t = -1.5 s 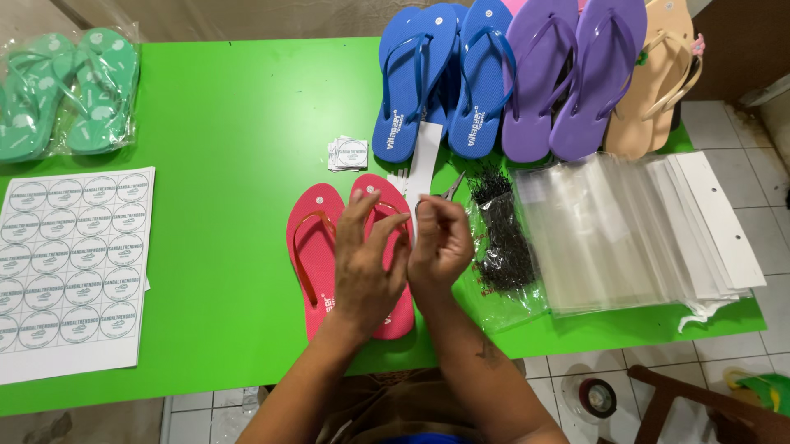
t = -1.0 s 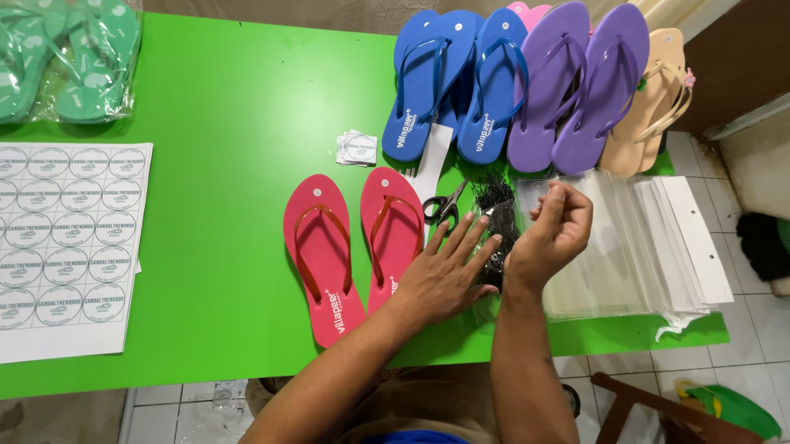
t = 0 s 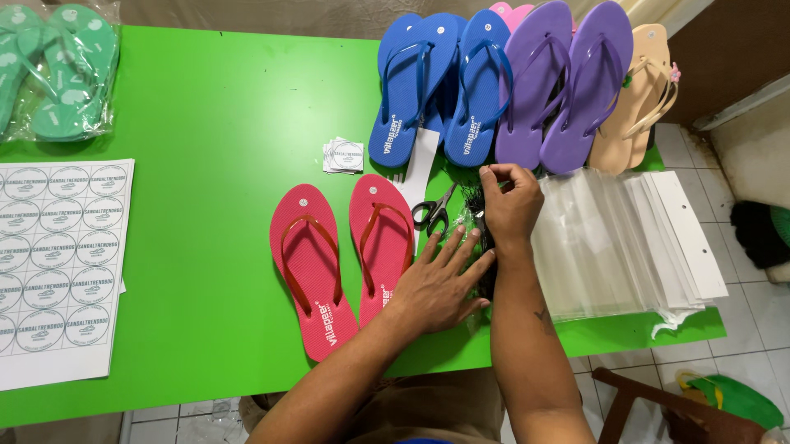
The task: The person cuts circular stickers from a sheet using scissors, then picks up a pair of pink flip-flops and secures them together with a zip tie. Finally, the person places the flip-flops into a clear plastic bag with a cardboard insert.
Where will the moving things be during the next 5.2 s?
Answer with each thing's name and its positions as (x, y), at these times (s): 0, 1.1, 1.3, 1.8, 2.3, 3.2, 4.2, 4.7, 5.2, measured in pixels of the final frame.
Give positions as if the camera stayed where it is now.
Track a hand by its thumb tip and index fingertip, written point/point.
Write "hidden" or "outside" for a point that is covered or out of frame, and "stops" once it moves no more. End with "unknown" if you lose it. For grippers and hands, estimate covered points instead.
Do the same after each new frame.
thin black zip tie: hidden (521, 166) (541, 163) (595, 176) (454, 196) (420, 219) (417, 209) (380, 242) (361, 236)
left hand: (487, 303)/(487, 251) (506, 306)/(511, 261) (508, 307)/(513, 262) (511, 297)/(514, 268) (417, 253)/(422, 220) (401, 246)/(401, 229) (278, 230)/(273, 231) (325, 263)/(318, 242) (327, 263)/(317, 248)
right hand: (485, 169)/(491, 171) (524, 164)/(524, 165) (540, 163)/(544, 166) (609, 171)/(602, 178) (475, 181)/(476, 180) (442, 195)/(443, 198) (436, 193)/(441, 197) (409, 202)/(413, 205) (405, 206)/(411, 210)

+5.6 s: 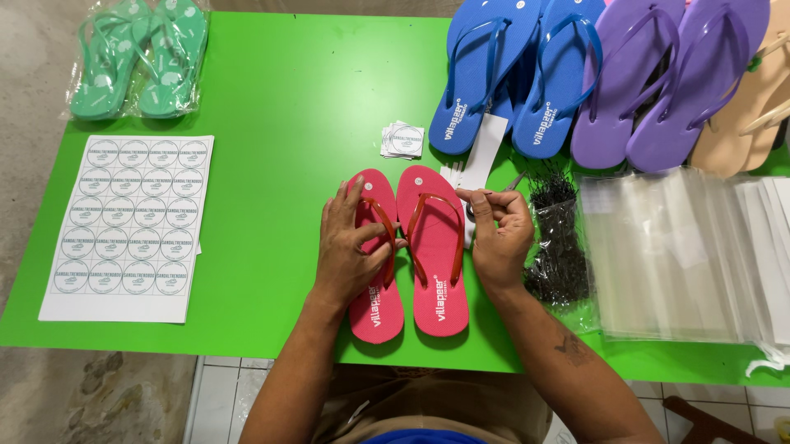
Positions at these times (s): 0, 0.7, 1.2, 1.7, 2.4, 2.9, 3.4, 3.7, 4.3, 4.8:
thin black zip tie: (432, 220) (427, 219) (424, 219) (397, 225) stops
left hand: (403, 247)/(394, 230) (401, 248)/(392, 234) (390, 242)/(386, 236) (373, 229)/(365, 225) (392, 225)/(389, 216) (389, 225)/(391, 217) (390, 228)/(384, 205) (392, 229)/(388, 205) (394, 230)/(392, 215) (394, 225)/(394, 218)
right hand: (478, 195)/(481, 198) (472, 200)/(474, 203) (461, 200)/(466, 203) (415, 224)/(420, 219) (414, 223)/(419, 214) (410, 227)/(414, 220) stops

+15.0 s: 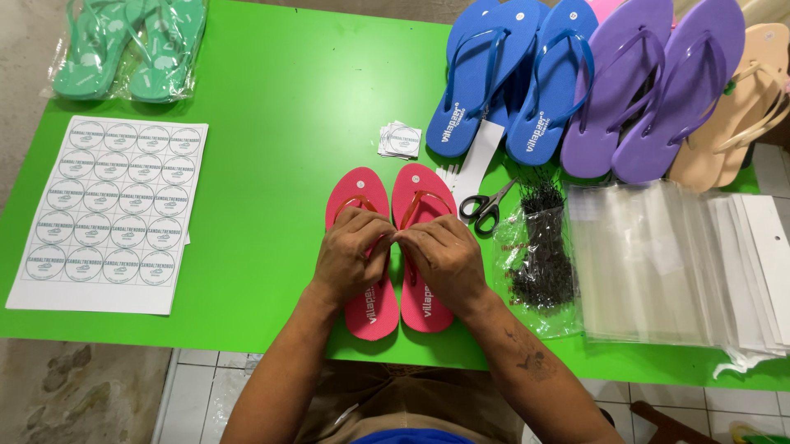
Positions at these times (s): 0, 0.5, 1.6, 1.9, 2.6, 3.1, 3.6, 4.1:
pink flip-flop (left foot): (364, 254) (364, 254) (364, 254) (364, 254) (373, 251) (366, 240) (368, 243) (372, 239)
thin black zip tie: (397, 236) (396, 239) (400, 242) (402, 239) (417, 240) (417, 240) hidden hidden
left hand: (389, 237)/(390, 233) (390, 237)/(390, 235) (392, 241)/(392, 238) (397, 240)/(398, 232) (348, 211)/(343, 194) (350, 202)/(344, 191) (420, 233)/(380, 224) (418, 229)/(389, 225)
right hand: (402, 241)/(401, 232) (403, 245)/(403, 239) (403, 247)/(403, 241) (405, 246)/(410, 234) (451, 207)/(454, 198) (440, 205)/(446, 193) (444, 202)/(456, 189) (457, 200)/(471, 185)

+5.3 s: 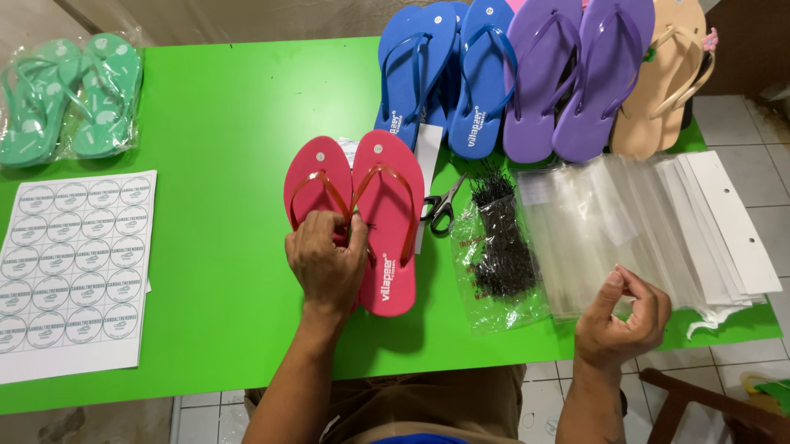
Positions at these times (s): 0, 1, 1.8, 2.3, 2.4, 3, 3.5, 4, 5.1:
pink flip-flop (left foot): (321, 222) (382, 149) (385, 156) (388, 155) (388, 156) (378, 156) stops
pink flip-flop (right foot): (388, 222) (455, 130) (457, 139) (449, 138) stops
thin black zip tie: (368, 227) hidden (440, 155) stops
clear plastic bag with white header: (657, 232) (657, 232) (648, 244) (660, 238) (684, 218) (499, 194) (575, 128) (536, 161) (235, 273)
left hand: (358, 218)/(347, 229) (435, 180)/(403, 145) (424, 209)/(410, 180) (420, 208)/(410, 180) (425, 208)/(418, 183) (461, 211)/(484, 211) (466, 189)/(408, 126) (356, 158)/(366, 155) (286, 302)/(272, 261)
right hand: (618, 275)/(616, 275) (605, 273)/(605, 270) (720, 239)/(756, 247) (745, 237)/(756, 242) (758, 235)/(764, 238) (459, 265)/(478, 222) (703, 215)/(704, 213) (625, 211)/(620, 207) (323, 262)/(344, 278)

